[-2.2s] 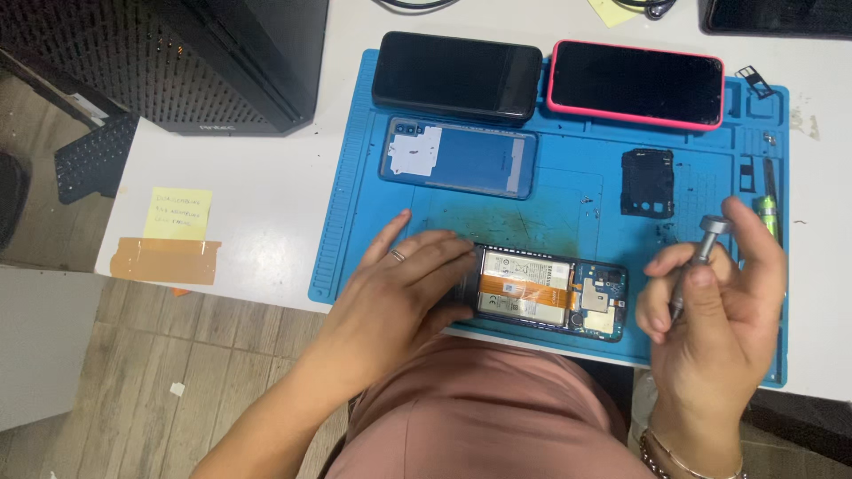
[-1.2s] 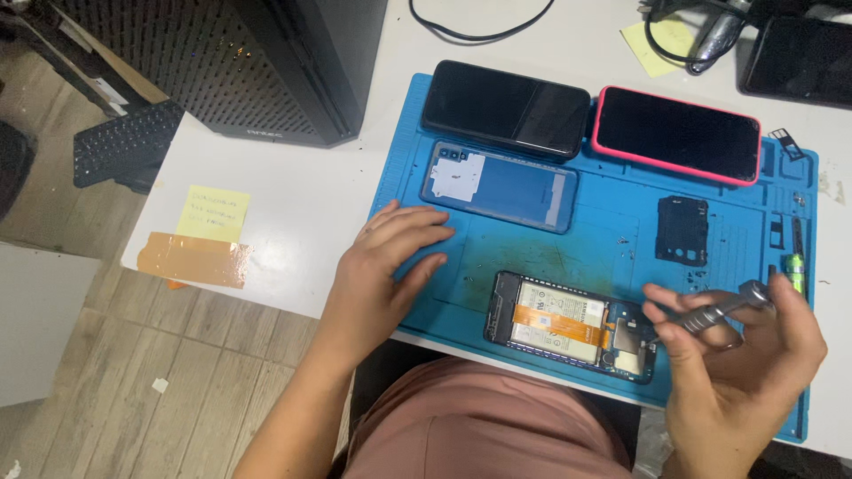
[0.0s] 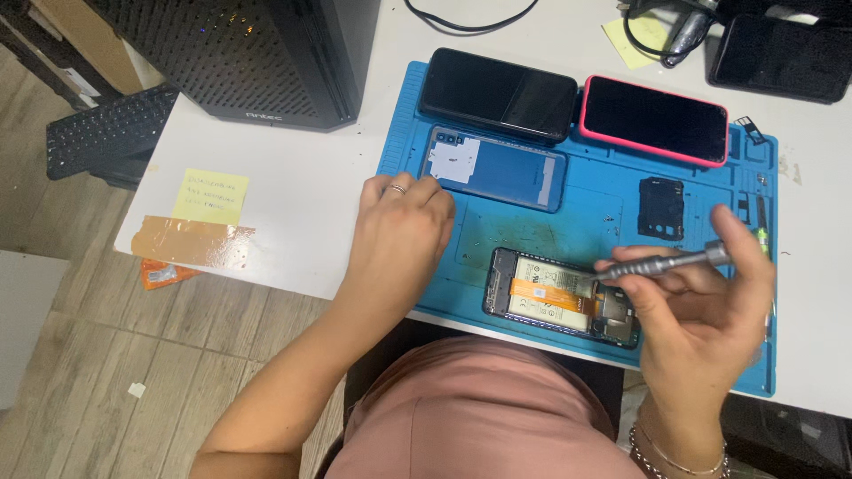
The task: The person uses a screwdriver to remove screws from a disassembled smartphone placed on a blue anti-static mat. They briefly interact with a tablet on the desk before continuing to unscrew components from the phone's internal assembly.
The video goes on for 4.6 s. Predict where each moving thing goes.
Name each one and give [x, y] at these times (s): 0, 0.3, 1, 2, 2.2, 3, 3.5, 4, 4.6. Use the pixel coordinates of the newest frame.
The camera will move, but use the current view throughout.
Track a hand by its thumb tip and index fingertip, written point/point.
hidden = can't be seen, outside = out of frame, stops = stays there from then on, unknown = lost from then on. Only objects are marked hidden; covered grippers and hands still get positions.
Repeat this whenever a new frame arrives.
silver precision screwdriver: [659, 265] [690, 271] [693, 278] [686, 273] [685, 272] [705, 279] [708, 279] [760, 292] [788, 295]
left hand: [437, 210]/[440, 225] [487, 231]/[487, 233] [502, 246]/[504, 246] [497, 246]/[496, 252] [486, 254]/[502, 252] [489, 250]/[498, 251] [492, 255]/[502, 250] stops
right hand: [621, 276]/[709, 215] [668, 276]/[766, 231] [664, 284]/[760, 237] [656, 281]/[754, 230] [657, 281]/[752, 230] [677, 280]/[784, 238] [677, 279]/[783, 240] [751, 290]/outside [792, 286]/outside

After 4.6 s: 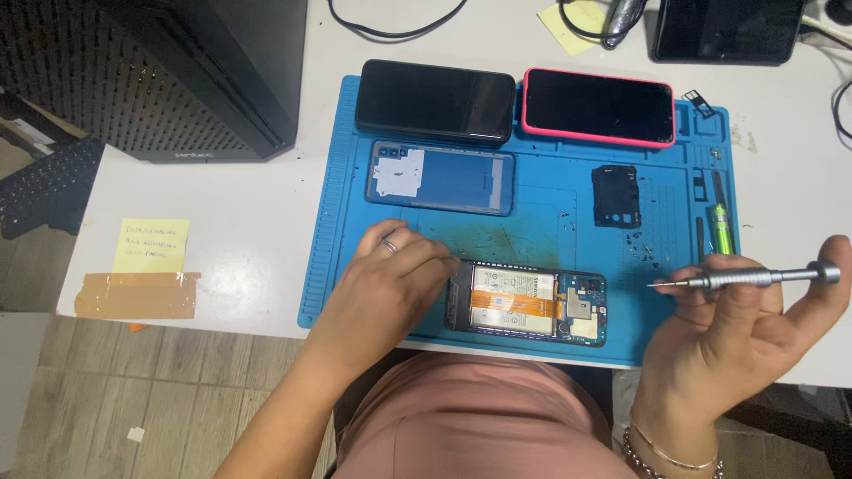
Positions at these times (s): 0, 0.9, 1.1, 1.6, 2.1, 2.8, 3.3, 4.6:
silver precision screwdriver: [745, 277] [490, 223] [486, 223] [481, 226] [473, 227] [485, 227] [475, 229] [474, 233]
left hand: [447, 272]/[456, 272] [470, 326]/[467, 300] stops
right hand: [746, 270]/[842, 253] [465, 245]/[507, 170] [461, 245]/[500, 170] [460, 248]/[499, 174] [464, 239]/[481, 194] [461, 247]/[504, 187] [475, 249]/[491, 192] [458, 258]/[486, 203]

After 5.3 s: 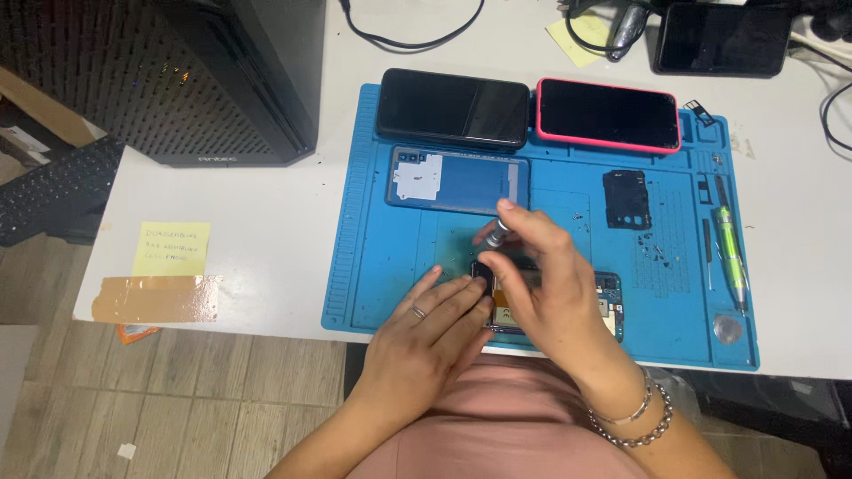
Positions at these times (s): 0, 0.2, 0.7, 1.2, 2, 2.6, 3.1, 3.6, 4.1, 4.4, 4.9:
silver precision screwdriver: [497, 236] [499, 235] [500, 239] [505, 233] [658, 283] [803, 289] [803, 301] [792, 300] [791, 302] [791, 301] [784, 300]
large black smartphone with charging cable: [720, 40] [720, 40] [720, 40] [720, 40] [720, 40] [714, 35] outside outside outside outside outside
left hand: [491, 328]/[491, 304] [492, 328]/[495, 299] [492, 328]/[491, 304] [493, 328]/[489, 306] [525, 280]/[523, 255] [661, 64]/[726, 6] outside [544, 23]/outside outside outside [517, 29]/[523, 29]
right hand: [487, 259]/[503, 211] [489, 257]/[510, 207] [501, 258]/[513, 211] [487, 258]/[527, 201] [602, 282]/[727, 274] [742, 286]/outside [734, 295]/outside [731, 290]/outside [729, 293]/outside [730, 293]/outside [724, 291]/outside

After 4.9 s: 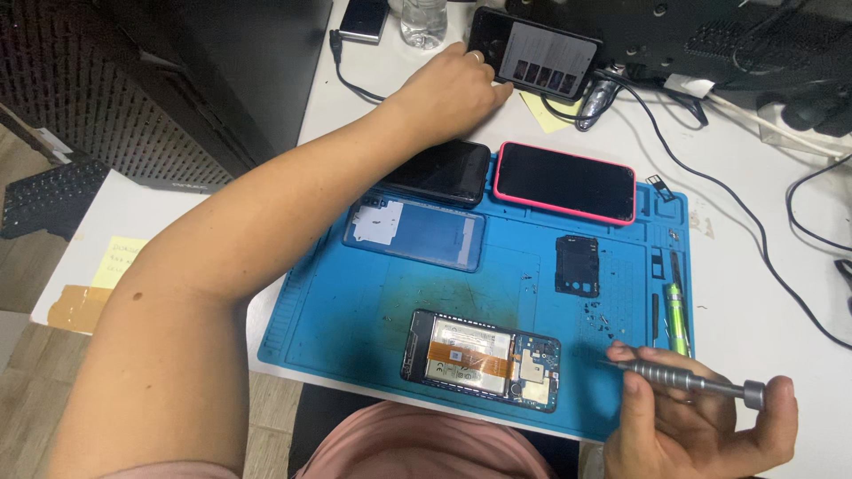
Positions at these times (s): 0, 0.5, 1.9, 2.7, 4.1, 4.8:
silver precision screwdriver: [682, 381] [679, 377] [679, 378] [680, 379] [513, 294] [480, 280]
left hand: [482, 91]/[490, 92] [490, 95]/[504, 92] [515, 101]/[552, 89] [491, 99]/[516, 91] [425, 365]/[422, 266] [378, 278]/[393, 258]
right hand: [635, 363]/[778, 386] [635, 364]/[778, 380] [631, 366]/[780, 379] [634, 365]/[778, 382] [485, 307]/[560, 263] [458, 294]/[519, 247]

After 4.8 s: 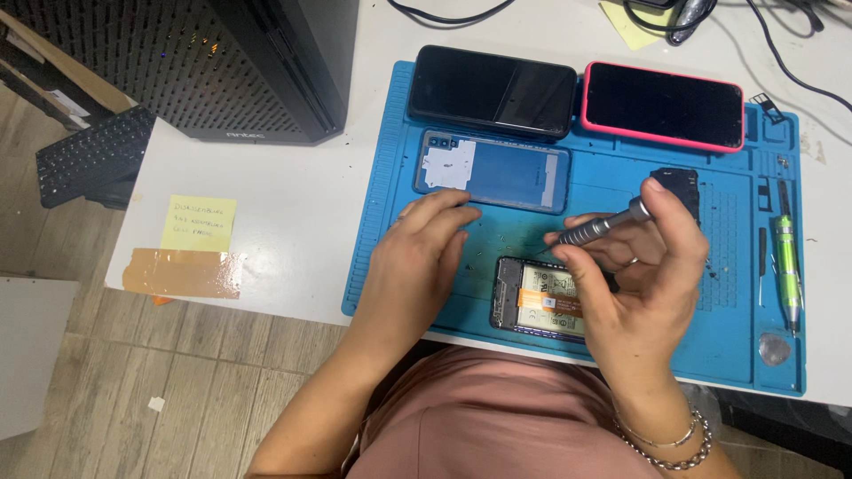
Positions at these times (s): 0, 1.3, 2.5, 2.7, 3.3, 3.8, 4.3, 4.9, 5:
silver precision screwdriver: [595, 229] [628, 245] [622, 250] [621, 251] [620, 252] [619, 252] [596, 255] [458, 135] [453, 143]
left hand: [462, 232]/[478, 210] [490, 246]/[471, 255] [495, 322]/[501, 321] [494, 324]/[504, 319] [497, 323]/[497, 323] [499, 327]/[501, 327] [509, 344]/[502, 330] [453, 105]/[447, 115] [439, 102]/[442, 121]
right hand: [563, 246]/[652, 190] [585, 260]/[691, 208] [578, 271]/[685, 215] [577, 271]/[682, 216] [578, 271]/[680, 216] [577, 274]/[680, 216] [576, 275]/[691, 209] [589, 46]/outside [595, 26]/outside

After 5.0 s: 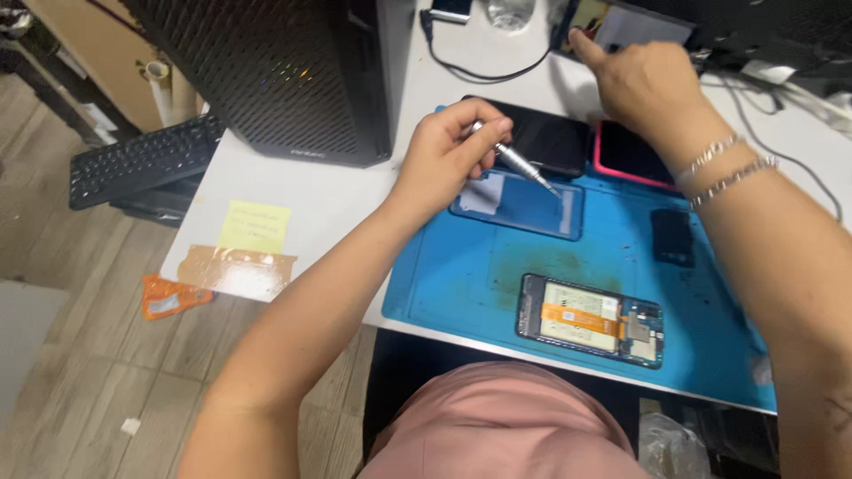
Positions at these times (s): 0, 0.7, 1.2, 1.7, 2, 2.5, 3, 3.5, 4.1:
left hand: [506, 125]/[504, 141] [512, 130]/[511, 140] [514, 131]/[512, 149] [513, 131]/[511, 151] [514, 133]/[513, 150] [513, 133]/[512, 151] [514, 133]/[512, 152] [513, 133]/[511, 153] [522, 135]/[520, 153]
right hand: [616, 80]/[574, 33] [655, 75]/[664, 85] [584, 99]/[558, 25] [635, 69]/[602, 38] [620, 70]/[583, 34] [610, 67]/[578, 29] [615, 69]/[578, 35] [634, 73]/[633, 64] [622, 51]/[594, 14]

